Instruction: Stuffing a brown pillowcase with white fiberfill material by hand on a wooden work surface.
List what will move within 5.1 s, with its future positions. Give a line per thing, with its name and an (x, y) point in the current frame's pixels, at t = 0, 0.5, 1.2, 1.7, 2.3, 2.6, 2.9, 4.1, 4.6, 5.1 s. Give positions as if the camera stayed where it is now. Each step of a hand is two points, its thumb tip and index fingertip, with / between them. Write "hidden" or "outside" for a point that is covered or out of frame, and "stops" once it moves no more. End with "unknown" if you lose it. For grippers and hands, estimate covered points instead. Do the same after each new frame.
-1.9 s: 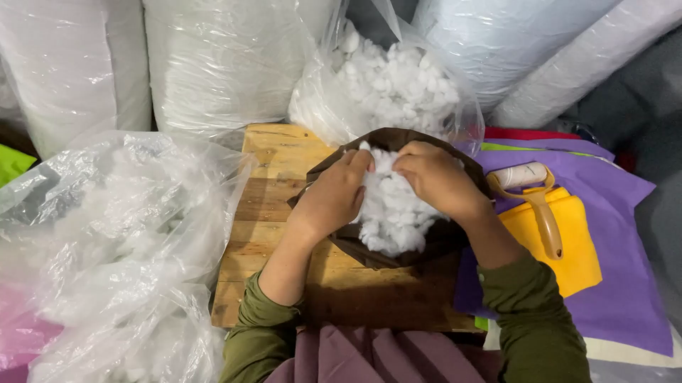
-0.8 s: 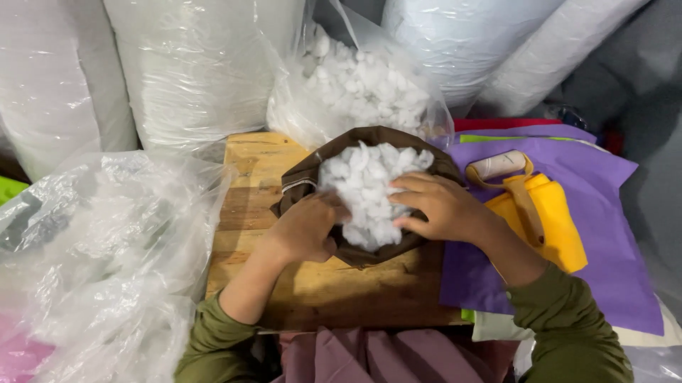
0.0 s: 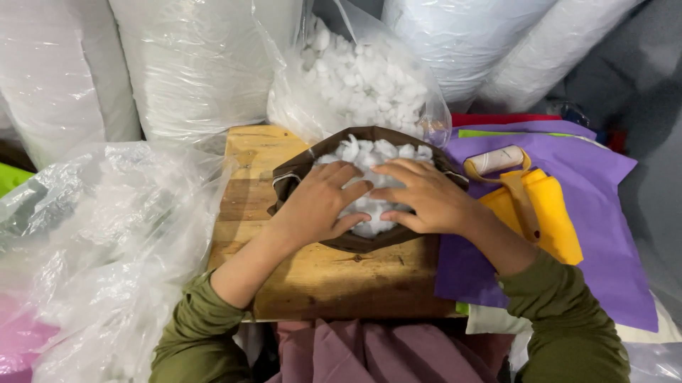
brown pillowcase: (369, 189) (361, 196) (362, 195) (367, 197) (376, 196) (371, 200) (364, 206) (362, 199) stops
large clump of white fiberfill: hidden hidden hidden hidden hidden hidden hidden hidden (377, 78) (373, 43)
left hand: (369, 219)/(367, 188) (365, 207)/(366, 178) (347, 210)/(353, 190) (303, 157)/(304, 168) (285, 186)/(280, 141) (260, 183)/(246, 150) (283, 178)/(282, 157) (239, 136)/(262, 128) (326, 111)/(336, 91) (330, 138)/(309, 77)
right hand: (381, 220)/(369, 195) (381, 200)/(372, 180) (388, 205)/(378, 192) (452, 145)/(435, 145) (464, 173)/(459, 141) (487, 168)/(500, 154) (458, 163)/(448, 165) (448, 116)/(441, 110) (390, 91)/(373, 85) (394, 53)/(378, 39)

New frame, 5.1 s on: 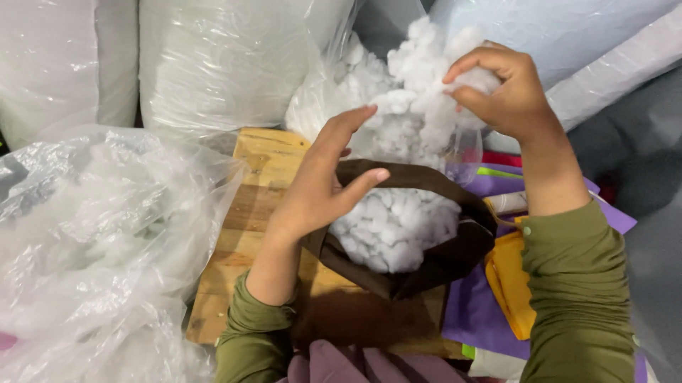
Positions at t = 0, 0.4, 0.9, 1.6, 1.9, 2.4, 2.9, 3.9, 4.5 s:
large clump of white fiberfill: (435, 80) (417, 176) (428, 215) (379, 194) (383, 191) (367, 176) (421, 203) (387, 199) (360, 205)
left hand: (387, 176)/(376, 109) (447, 242)/(416, 149) (419, 240)/(424, 222) (391, 217)/(395, 207) (387, 218)/(396, 202) (351, 206)/(370, 184) (413, 234)/(429, 216) (383, 222)/(403, 190) (356, 220)/(362, 213)
right hand: (454, 93)/(442, 77) (406, 211)/(411, 206) (430, 236)/(431, 233) (408, 237)/(402, 228) (409, 232)/(401, 214) (427, 218)/(423, 210) (420, 239)/(425, 226) (412, 238)/(414, 230) (434, 222)/(426, 216)

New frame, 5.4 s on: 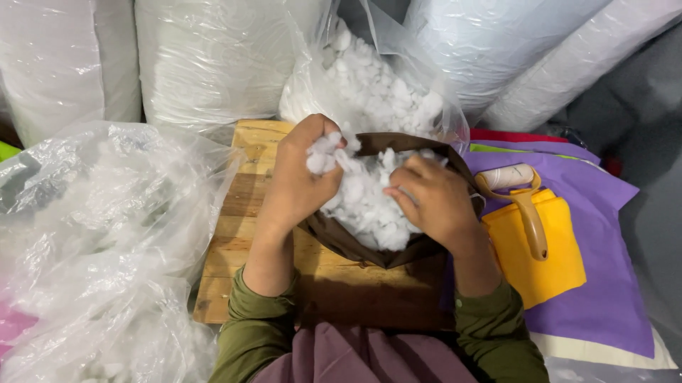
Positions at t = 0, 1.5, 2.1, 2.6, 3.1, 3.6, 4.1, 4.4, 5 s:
large clump of white fiberfill: (332, 157) (361, 151) (387, 161) (385, 156) (394, 157) (398, 171) (399, 192) (388, 190) hidden
left hand: (336, 154)/(340, 146) (369, 145)/(363, 119) (372, 131)/(391, 98) (381, 138)/(393, 98) (381, 145)/(390, 97) (376, 178)/(418, 158) (378, 213)/(377, 171) (358, 204)/(365, 201) (355, 224)/(350, 195)
right hand: (389, 192)/(393, 186) (384, 189)/(381, 191) (416, 174)/(410, 171) (411, 167)/(407, 156) (420, 172)/(427, 138) (422, 194)/(421, 198) (434, 201)/(424, 187) (401, 244)/(392, 215) (449, 245)/(453, 224)

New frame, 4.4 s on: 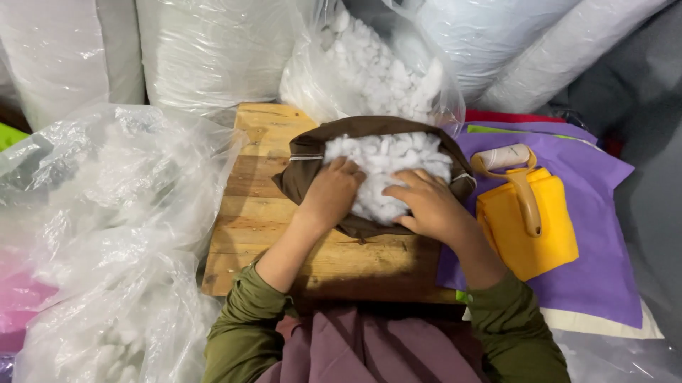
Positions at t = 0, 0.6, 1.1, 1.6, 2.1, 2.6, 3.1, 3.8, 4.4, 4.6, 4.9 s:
brown pillowcase: (378, 177) (378, 178) (383, 172) (386, 183) (394, 174) stops
clear plastic bag of fiberfill: (119, 183) (119, 183) (119, 183) (119, 183) (119, 183) (119, 183) (124, 189) (146, 189) (152, 200) (159, 185) (161, 184)
left hand: (355, 185)/(362, 182) (350, 199)/(345, 172) (338, 194)/(327, 197) (294, 162)/(288, 153) (281, 156)/(309, 131) (287, 196)/(274, 159) (171, 233)/(167, 225) (141, 219)/(64, 162) (89, 166)/(98, 145) (67, 151)/(86, 139) (84, 116)/(106, 138)
right hand: (397, 222)/(388, 195) (441, 222)/(445, 202) (454, 203)/(460, 199) (488, 162)/(485, 156) (514, 164)/(492, 157) (497, 182)/(495, 161) (220, 210)/(196, 214) (185, 148)/(162, 134) (120, 214)/(115, 206) (140, 257)/(110, 190) (207, 163)/(170, 112)

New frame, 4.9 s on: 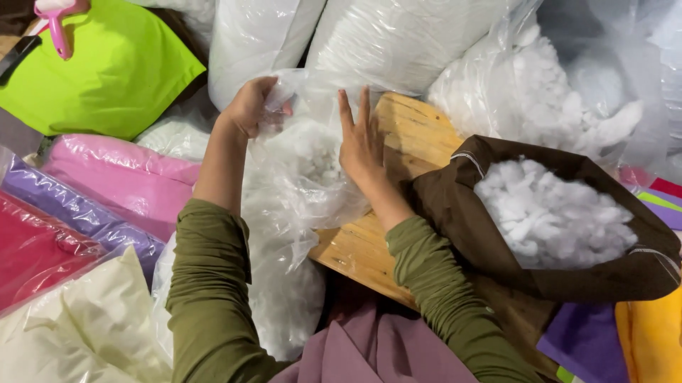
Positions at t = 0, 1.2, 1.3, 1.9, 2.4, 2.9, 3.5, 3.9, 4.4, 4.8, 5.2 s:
small clump of white fiberfill: hidden hidden hidden hidden hidden hidden hidden (263, 305) (262, 319) (294, 288) (641, 241)
clear plastic bag of fiberfill: (298, 149) (270, 158) (268, 162) (286, 155) (281, 161) (276, 156) stops
clear plastic bag of fiberfill: (261, 289) (261, 289) (261, 289) (261, 289) (261, 289) (261, 289) (236, 315) (248, 307) (296, 282) stops
left hand: (279, 77)/(287, 99) (266, 176)/(233, 163) (237, 182)/(217, 161) (208, 148)/(230, 154) (217, 207)/(227, 155) (232, 292)/(249, 232) (186, 248)/(190, 214) (184, 292)/(215, 250) (193, 284)/(211, 244) (289, 366)/(286, 286) (642, 306)/outside
right hand: (351, 145)/(342, 91) (294, 200)/(302, 215) (285, 210)/(294, 226) (318, 211)/(323, 222) (298, 237)/(288, 235) (280, 317)/(240, 297) (312, 313)/(296, 314) (285, 318)/(277, 317) (267, 308)/(254, 311) (301, 282)/(284, 273) (473, 262)/(485, 216)

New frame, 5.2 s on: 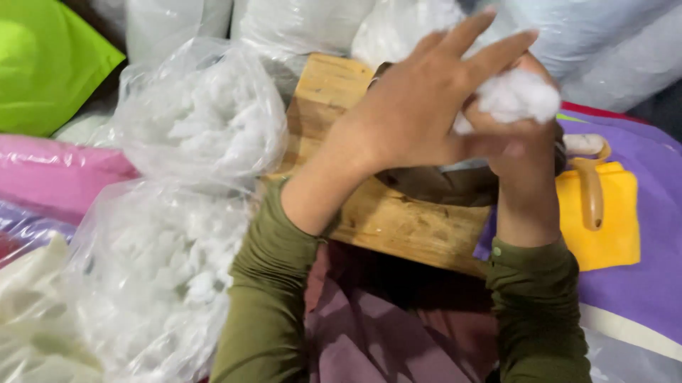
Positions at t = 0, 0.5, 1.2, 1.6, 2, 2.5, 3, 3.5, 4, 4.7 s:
brown pillowcase: (464, 165) (464, 165) (464, 165) (464, 165) (464, 165) (464, 165) (464, 165) (464, 165) (464, 165) (450, 142)
small clump of white fiberfill: (514, 98) (478, 105) (457, 79) (479, 98) (473, 106) (482, 109) (472, 102) (517, 99) (491, 104) (456, 142)
left hand: (519, 148)/(530, 32) (460, 93)/(492, 86) (456, 77)/(456, 69) (482, 97)/(488, 83) (481, 112)/(492, 107) (443, 106)/(502, 73) (440, 91)/(481, 66) (466, 132)/(497, 37) (441, 91)/(457, 93) (438, 154)/(437, 149)
right hand: (389, 157)/(394, 115) (516, 131)/(519, 126) (524, 116)/(523, 97) (507, 136)/(511, 115) (537, 130)/(524, 124) (499, 149)/(491, 150) (499, 109)/(498, 119) (531, 101)/(538, 99) (536, 101)/(531, 92) (452, 153)/(444, 149)

